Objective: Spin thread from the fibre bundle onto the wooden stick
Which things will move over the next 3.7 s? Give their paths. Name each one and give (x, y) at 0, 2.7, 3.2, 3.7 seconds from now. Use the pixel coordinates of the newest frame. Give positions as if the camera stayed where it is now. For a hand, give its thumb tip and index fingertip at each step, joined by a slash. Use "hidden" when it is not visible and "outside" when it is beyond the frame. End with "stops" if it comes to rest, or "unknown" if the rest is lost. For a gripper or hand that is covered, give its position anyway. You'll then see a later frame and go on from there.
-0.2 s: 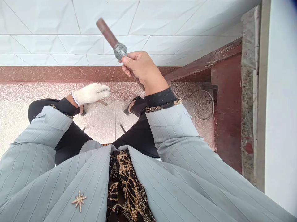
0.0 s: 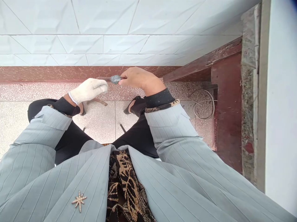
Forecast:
reddish stick with grey thread bundle: (116, 80) (113, 95) (114, 63) (114, 98)
left hand: (105, 88)/(104, 93) (107, 89)/(105, 95) (111, 92)/(110, 99) (108, 89)/(106, 94)
right hand: (120, 84)/(125, 84) (119, 98)/(123, 98) (116, 70)/(121, 74) (120, 101)/(124, 102)

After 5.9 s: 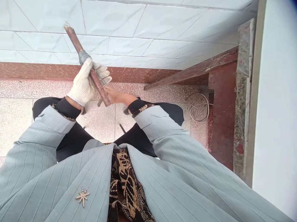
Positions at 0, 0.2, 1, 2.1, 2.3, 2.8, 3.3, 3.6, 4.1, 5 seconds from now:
reddish stick with grey thread bundle: (86, 62) (81, 59) (132, 108) stops
curved pale wooden stick: hidden (104, 94) (116, 95) (114, 73) (121, 73) (129, 76) (126, 95) (135, 75) (127, 97) (123, 99)

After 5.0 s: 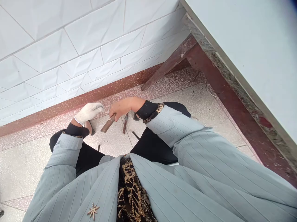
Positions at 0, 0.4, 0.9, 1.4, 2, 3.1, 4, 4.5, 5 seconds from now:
curved pale wooden stick: (117, 113) (118, 91) (119, 109) (118, 88) (119, 111) (117, 104) (119, 109) (117, 93) (117, 91)
left hand: (102, 109)/(103, 111) (104, 108)/(104, 111) (106, 113)/(105, 115) (106, 108)/(105, 112) (107, 113)/(106, 116) (105, 110)/(105, 112) (104, 108)/(103, 111) (108, 110)/(108, 114) (106, 113)/(105, 115)
right hand: (118, 119)/(117, 120) (110, 98)/(108, 99) (118, 115)/(118, 116) (108, 92)/(108, 93) (119, 117)/(117, 119) (115, 111)/(112, 112) (118, 114)/(118, 117) (109, 97)/(108, 98) unknown

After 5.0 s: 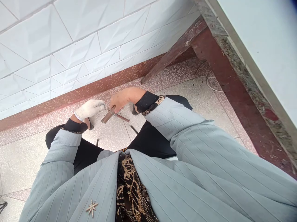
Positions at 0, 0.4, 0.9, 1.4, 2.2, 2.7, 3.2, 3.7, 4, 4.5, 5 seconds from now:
curved pale wooden stick: (115, 83) (115, 81) (116, 98) (114, 99) (116, 106) (115, 86) (115, 104) (115, 87) (116, 104) (115, 80) (115, 102)
left hand: (104, 107)/(103, 109) (103, 101)/(103, 105) (103, 105)/(103, 108) (100, 101)/(101, 103) (103, 106)/(102, 109) (104, 105)/(104, 108) (102, 104)/(102, 106) (105, 105)/(104, 109) (104, 107)/(103, 109) (105, 103)/(106, 107) (100, 102)/(101, 105)

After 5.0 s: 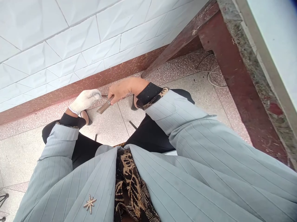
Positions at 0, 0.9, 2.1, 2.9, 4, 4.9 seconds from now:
right hand: (112, 103)/(116, 103) (111, 103)/(113, 103) (109, 101)/(113, 102) (112, 102)/(115, 98) (113, 103)/(116, 101) (113, 100)/(116, 96)

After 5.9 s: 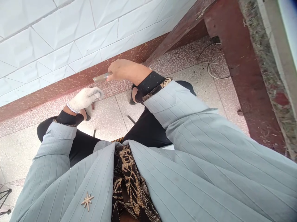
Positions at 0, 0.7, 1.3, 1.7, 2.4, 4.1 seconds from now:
curved pale wooden stick: (115, 74) (115, 88) (112, 74) (113, 73) (113, 90) (115, 88)
left hand: (99, 95)/(101, 98) (96, 90)/(98, 93) (101, 93)/(102, 98) unknown
right hand: (108, 81)/(113, 77) (112, 98)/(114, 98) (103, 82)/(110, 79) (99, 80)/(102, 81) (109, 98)/(114, 96) (112, 95)/(116, 93)

